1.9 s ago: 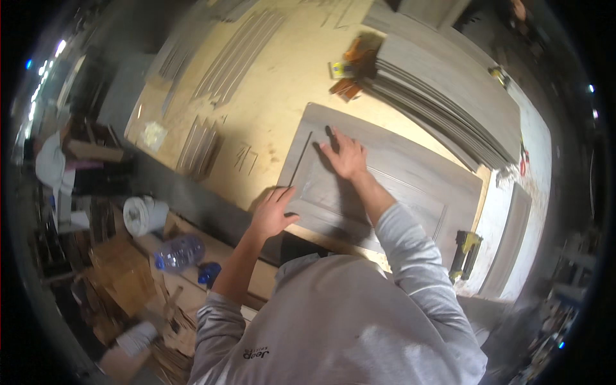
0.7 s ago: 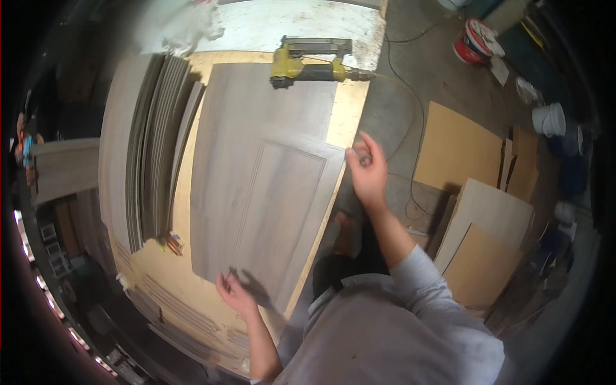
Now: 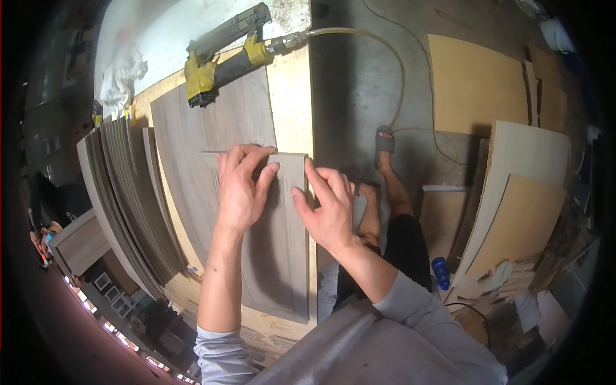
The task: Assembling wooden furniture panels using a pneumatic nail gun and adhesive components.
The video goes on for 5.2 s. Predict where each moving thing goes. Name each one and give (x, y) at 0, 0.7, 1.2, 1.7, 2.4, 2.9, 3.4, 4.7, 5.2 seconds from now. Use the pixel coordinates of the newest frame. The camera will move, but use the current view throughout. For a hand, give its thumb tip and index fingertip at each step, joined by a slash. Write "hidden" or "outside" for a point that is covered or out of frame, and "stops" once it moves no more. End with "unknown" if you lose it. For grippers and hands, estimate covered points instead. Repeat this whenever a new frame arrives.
grey wood-grain framed cabinet door: (269, 241) (259, 235) (265, 237) (284, 252) (288, 252) (281, 252) (265, 268) (269, 260) (261, 269)
yellow pneumatic nail gun: (223, 60) (222, 57) (262, 67) (384, 219) (367, 215) (382, 209) (410, 199) (363, 207) (381, 199)
left hand: (272, 167)/(270, 150) (306, 186)/(282, 155) (306, 177)/(284, 151) (313, 198)/(297, 175) (311, 199)/(296, 176) (312, 199)/(296, 176) (349, 252)/(330, 236) (315, 221)/(291, 209) (314, 212)/(293, 204)
right hand: (297, 193)/(308, 162) (242, 75)/(224, 63) (266, 110)/(268, 9) (387, 241)/(382, 187) (366, 238)/(359, 187) (386, 232)/(381, 182) (413, 220)/(408, 174) (378, 227)/(345, 193) (392, 222)/(361, 179)

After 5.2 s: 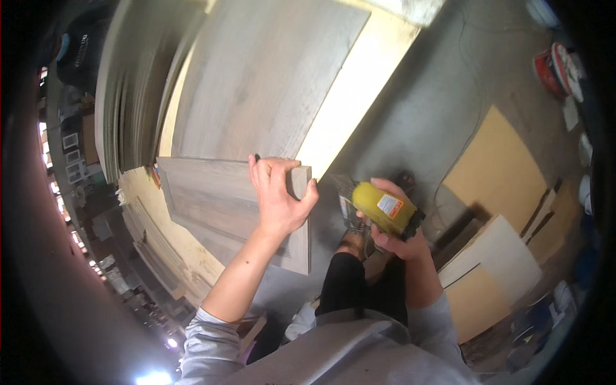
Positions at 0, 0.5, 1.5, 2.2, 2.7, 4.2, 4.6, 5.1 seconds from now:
grey wood-grain framed cabinet door: (229, 207) (225, 221) (246, 191) (258, 182) (249, 198) (245, 189) (241, 207) (255, 212)
yellow pneumatic nail gun: (380, 210) (348, 84) (304, 21) (304, 21) (304, 21) (299, 24) (399, 140) (355, 221)
left hand: (310, 183)/(297, 163) (341, 233)/(332, 226) (220, 202)/(223, 203) (234, 136)/(224, 125) (249, 145)/(242, 126) (322, 164)/(319, 130) (320, 177)/(315, 146) (312, 176)/(307, 149)
right hand: (379, 237)/(374, 181) (352, 124)/(301, 56) (287, 238)/(290, 224) (299, 178)/(314, 181) (323, 174)/(339, 164) (287, 49)/(261, 25) (365, 172)/(415, 88) (347, 248)/(359, 198)

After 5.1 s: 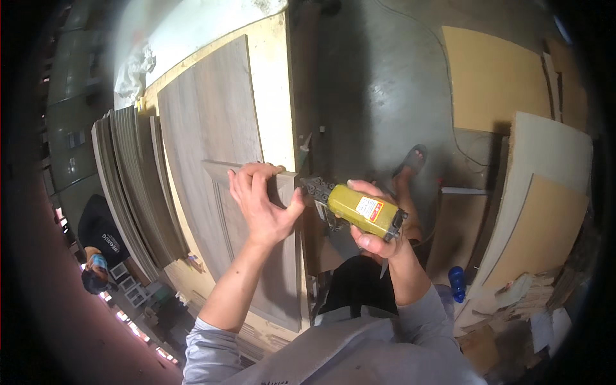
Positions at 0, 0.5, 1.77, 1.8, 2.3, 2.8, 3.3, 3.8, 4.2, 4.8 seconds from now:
grey wood-grain framed cabinet door: (262, 248) (254, 252) (255, 252) (258, 252) (262, 264) (268, 274) stops
yellow pneumatic nail gun: (358, 209) (348, 210) (377, 205) (383, 205) (403, 192) (383, 207) (354, 225) (347, 217) (348, 215) (374, 189)
left hand: (298, 192)/(276, 171) (292, 193)/(271, 171) (296, 199)/(278, 177) (300, 204)/(283, 182) (306, 227)/(277, 216) (295, 224)/(269, 215) (305, 235)/(279, 226) (306, 236)/(280, 225) (306, 236)/(280, 225) (307, 222)/(283, 218)
right hand: (361, 239)/(349, 186) (352, 237)/(335, 188) (379, 236)/(364, 181) (385, 234)/(373, 178) (413, 216)/(401, 165) (396, 232)/(374, 185) (368, 249)/(341, 215) (363, 239)/(332, 208) (363, 236)/(331, 206) (399, 222)/(364, 169)

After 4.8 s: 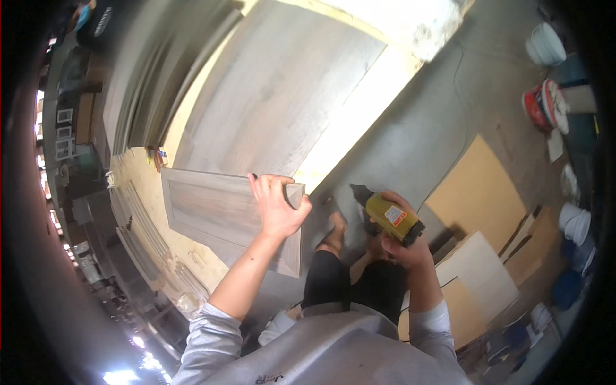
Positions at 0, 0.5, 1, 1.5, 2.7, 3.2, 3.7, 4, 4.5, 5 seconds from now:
grey wood-grain framed cabinet door: (229, 214) (232, 203) (242, 189) (250, 171) (199, 189) (236, 164) (243, 159) (245, 160) (247, 155) (247, 155)
yellow pneumatic nail gun: (388, 216) (396, 127) (297, 39) (307, 38) stops
left hand: (304, 197)/(289, 181) (283, 236)/(258, 226) (325, 229)/(338, 223) (193, 192)/(186, 192) (165, 259)/(186, 245) (216, 239)/(216, 235) (242, 240)/(221, 232) (243, 241)/(222, 233) (240, 241)/(222, 234) (275, 220)/(268, 216)
right hand: (381, 243)/(383, 196) (411, 159)/(382, 94) (317, 44)/(298, 19) (333, 106)/(346, 88) (283, 25)/(289, 27) (330, 77)/(326, 62) (335, 99)/(320, 83) (335, 100)/(319, 84) (316, 89)/(316, 61) (239, 83)/(234, 74)

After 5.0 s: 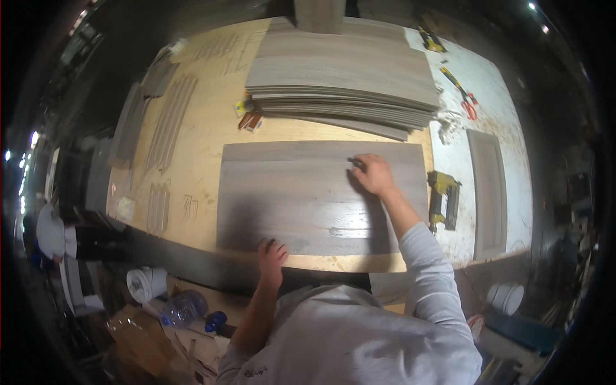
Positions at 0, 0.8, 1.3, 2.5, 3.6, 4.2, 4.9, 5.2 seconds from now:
grey wood-grain framed cabinet door: (304, 200) (326, 223) (310, 206) (305, 204) (313, 200) (318, 209) (316, 206) (316, 213)
yellow pneumatic nail gun: (443, 198) (443, 198) (443, 198) (443, 198) (443, 198) (443, 198) (442, 191) (447, 234)
left hand: (274, 249)/(269, 240) (299, 204)/(290, 196) (260, 233)/(250, 210) (242, 229)/(241, 216) (241, 230)/(241, 218) (236, 235)/(233, 219) (365, 248)/(374, 233) (367, 247)/(376, 233)
right hand: (355, 170)/(358, 158) (351, 258)/(364, 251) (361, 248)/(366, 234) (401, 237)/(401, 223) (400, 244)/(403, 231) (394, 247)/(396, 234) (432, 188)/(452, 174) (449, 230)/(463, 213)

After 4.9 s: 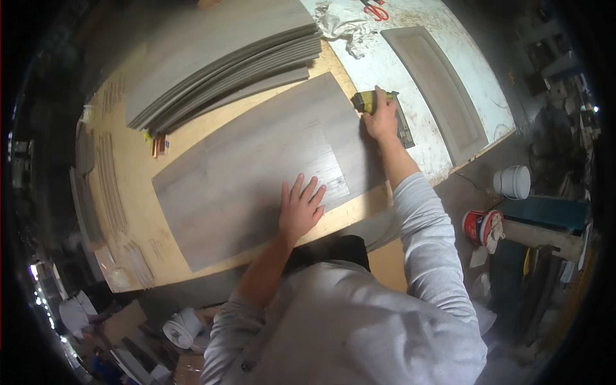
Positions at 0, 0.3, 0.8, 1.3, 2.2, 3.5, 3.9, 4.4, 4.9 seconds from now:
grey wood-grain framed cabinet door: (255, 188) (259, 194) (259, 194) (259, 194) (259, 194) (222, 205) stops
yellow pneumatic nail gun: (383, 111) (404, 157) (371, 204) (368, 200) (365, 227) (201, 250) (199, 250) (192, 245) (196, 242)
right hand: (371, 113)/(386, 88) (403, 153)/(415, 126) (363, 209)/(363, 183) (359, 202)/(360, 178) (355, 231)/(359, 201) (203, 260)/(196, 239) (201, 260)/(194, 238) (195, 255)/(188, 234) (199, 256)/(192, 228)

